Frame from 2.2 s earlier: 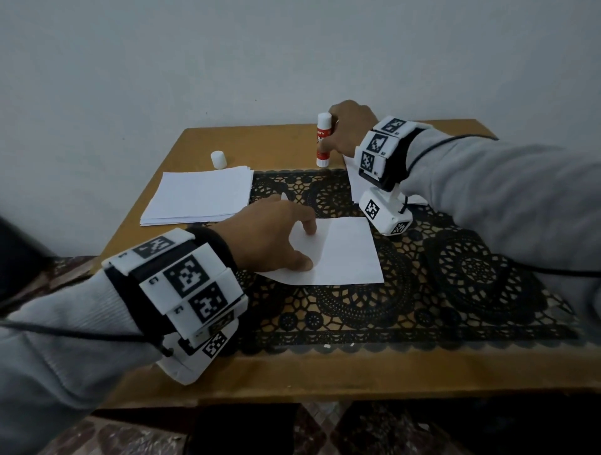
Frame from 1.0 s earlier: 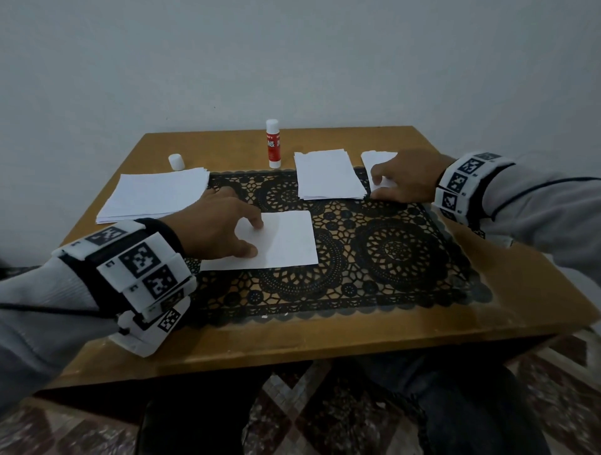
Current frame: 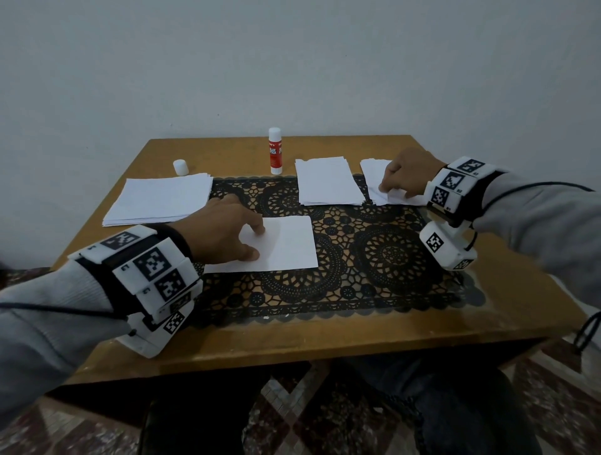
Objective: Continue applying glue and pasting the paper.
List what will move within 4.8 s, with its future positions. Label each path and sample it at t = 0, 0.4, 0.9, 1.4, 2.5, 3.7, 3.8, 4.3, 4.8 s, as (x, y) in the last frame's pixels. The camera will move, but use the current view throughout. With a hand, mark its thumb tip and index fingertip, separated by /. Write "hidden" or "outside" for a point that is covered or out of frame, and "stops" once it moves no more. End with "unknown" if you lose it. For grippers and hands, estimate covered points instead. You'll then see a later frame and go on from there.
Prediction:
white paper sheet: (381, 180) (379, 180) (381, 180) (395, 180) (264, 201) (262, 241) stops
left hand: (261, 256)/(267, 232) (262, 256)/(266, 231) (263, 255)/(266, 229) (268, 242)/(264, 232) (228, 190)/(219, 182) (231, 231)/(216, 222) (231, 233)/(217, 223) (244, 250)/(253, 214) (242, 263)/(248, 218)
right hand: (382, 188)/(388, 190) (383, 184)/(393, 184) (387, 181)/(394, 182) (407, 154)/(405, 157) (307, 204)/(313, 203) (302, 238)/(315, 240) (302, 239)/(316, 241) (282, 244)/(295, 230) (264, 320)/(264, 255)

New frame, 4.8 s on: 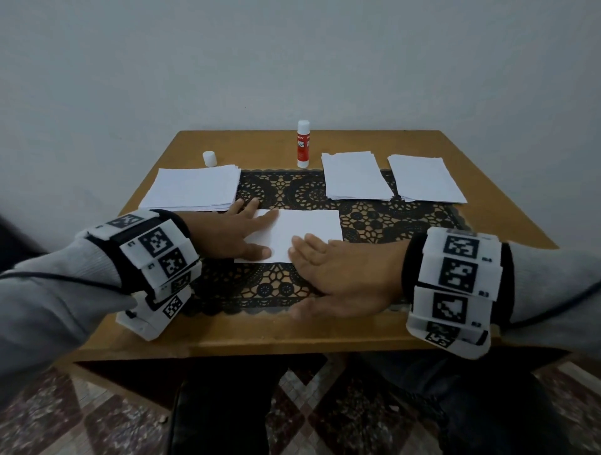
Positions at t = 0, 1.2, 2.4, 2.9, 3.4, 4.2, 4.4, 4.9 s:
white paper sheet: (291, 234) (291, 236) (295, 238) (294, 238) (294, 242) (257, 204) (221, 178) (185, 182)
left hand: (271, 253)/(276, 210) (280, 253)/(282, 211) (241, 244)/(282, 211) (246, 256)/(282, 212) (260, 229)/(268, 199) (222, 185)/(221, 188) (189, 184)/(188, 174) (160, 191)/(166, 188)
right hand: (294, 310)/(292, 247) (309, 252)/(304, 211) (313, 243)/(312, 227) (309, 252)/(306, 225) (320, 234)/(322, 215) (303, 193)/(312, 194) (272, 173)/(281, 176) (237, 182)/(239, 182)

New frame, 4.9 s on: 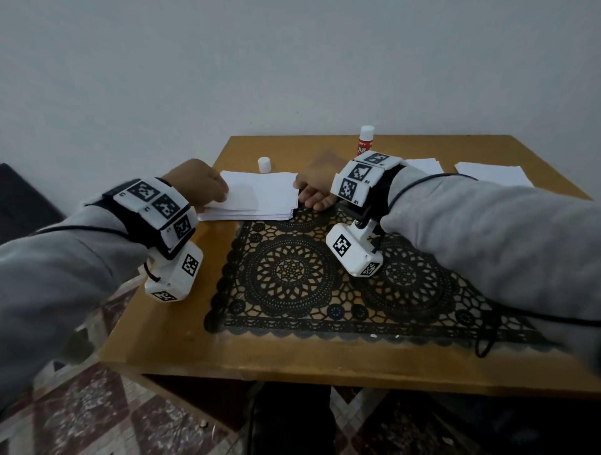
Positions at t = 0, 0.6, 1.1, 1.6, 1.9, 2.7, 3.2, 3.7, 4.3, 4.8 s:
white paper sheet: (424, 166) (424, 166) (424, 166) (462, 182) (464, 182) (459, 180) (459, 179) (454, 156) (411, 233) (394, 268)
left hand: (219, 198)/(224, 195) (316, 194)/(316, 179) (429, 201)/(427, 179) (424, 192)/(419, 198) (426, 188)/(419, 190) (422, 182)/(415, 188) (428, 188)/(418, 188) (411, 161)/(421, 160) (341, 207)/(356, 213) (311, 240)/(343, 257)
right hand: (295, 190)/(299, 190) (439, 166)/(439, 179) (477, 171)/(478, 183) (480, 175)/(479, 188) (466, 194)/(472, 193) (465, 195)/(482, 196) (452, 200)/(463, 191) (452, 202)/(457, 187) (450, 206)/(469, 200) (451, 203)/(468, 199)

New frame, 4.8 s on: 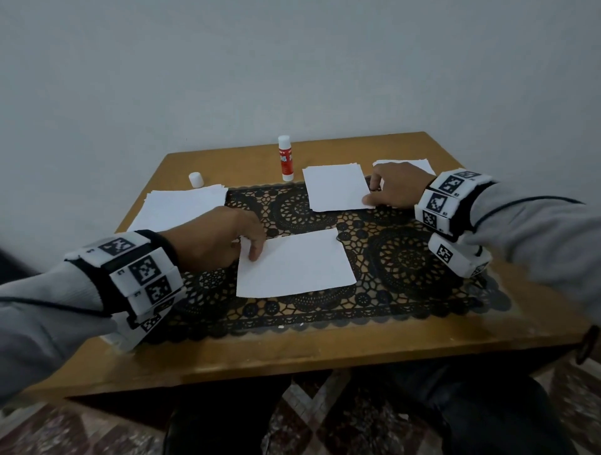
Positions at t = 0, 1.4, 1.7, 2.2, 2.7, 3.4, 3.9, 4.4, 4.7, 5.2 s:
red and white glue stick: (285, 159) (274, 171) (259, 215) (248, 220) (281, 217) (333, 210) (326, 217) (336, 245) (343, 265) (362, 248)
left hand: (231, 246)/(256, 259) (275, 292)/(276, 273) (273, 318)/(289, 258) (271, 320)/(289, 260) (273, 316)/(294, 262) (280, 283)/(312, 242) (282, 282)/(321, 237) (278, 286)/(317, 240) (300, 280)/(310, 239) (299, 285)/(277, 236)
right hand: (361, 199)/(378, 193) (272, 185)/(279, 184) (250, 210)/(259, 213) (240, 228)/(248, 227) (272, 224)/(283, 223) (323, 218)/(336, 217) (313, 220)/(325, 223) (316, 245)/(333, 248) (324, 249)/(343, 245) (348, 227)/(368, 236)

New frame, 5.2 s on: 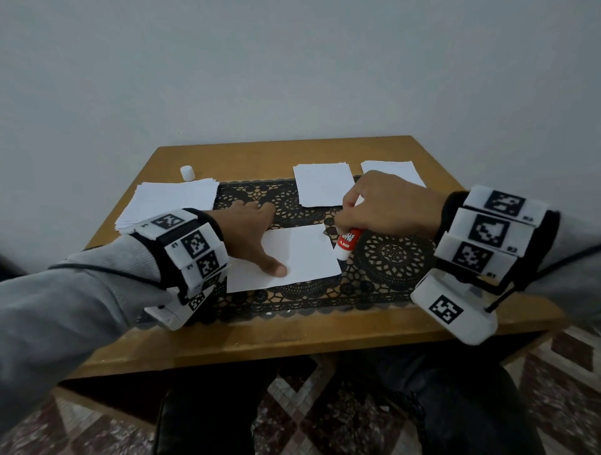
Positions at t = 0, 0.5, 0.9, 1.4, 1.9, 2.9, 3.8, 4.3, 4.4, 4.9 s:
red and white glue stick: (348, 240) (343, 219) (338, 214) (302, 205) (296, 207) (299, 265) (322, 197) (305, 209) (304, 210) (309, 239)
white paper sheet: (287, 256) (286, 257) (269, 254) (275, 252) (276, 254) (266, 243) (282, 245) stops
left hand: (288, 276)/(267, 229) (284, 247)/(287, 217) (261, 233)/(291, 231) (276, 252)/(279, 231) (278, 253)/(286, 226) (274, 193)/(286, 193) (250, 239)/(267, 231) (266, 251)/(273, 234) (269, 255)/(279, 231) (269, 255)/(280, 229)
right hand: (335, 220)/(354, 229) (332, 200)/(350, 216) (329, 194)/(345, 207) (295, 195)/(306, 200) (291, 200)/(298, 202) (282, 262)/(297, 261) (316, 184)/(327, 190) (297, 206)/(308, 208) (297, 207)/(309, 209) (301, 229)/(316, 232)

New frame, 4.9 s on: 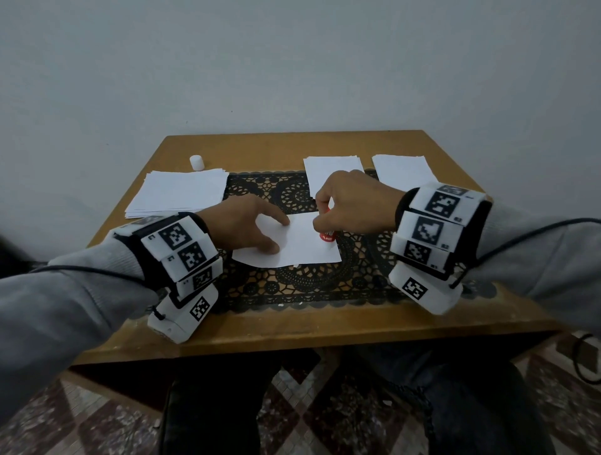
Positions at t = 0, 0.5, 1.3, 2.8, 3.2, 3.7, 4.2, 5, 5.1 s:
red and white glue stick: (328, 230) (353, 208) (276, 142) (282, 145) stops
white paper sheet: (404, 171) (404, 171) (404, 171) (404, 171) (390, 174) (397, 176) (411, 168) (310, 145) (300, 159)
left hand: (280, 247)/(290, 222) (279, 249)/(290, 225) (285, 250)/(294, 226) (282, 250)/(292, 225) (282, 250)/(292, 225) (282, 251)/(291, 225) (283, 235)/(287, 216) (271, 177)/(276, 162) (266, 171)/(275, 165)
right hand: (313, 221)/(329, 225) (359, 208)/(353, 203) (279, 153)/(286, 138) (390, 189)/(392, 189) (397, 185)/(413, 189) (395, 184)/(407, 180) (421, 145)/(429, 145) (345, 110)/(333, 99) (342, 127)/(333, 117)

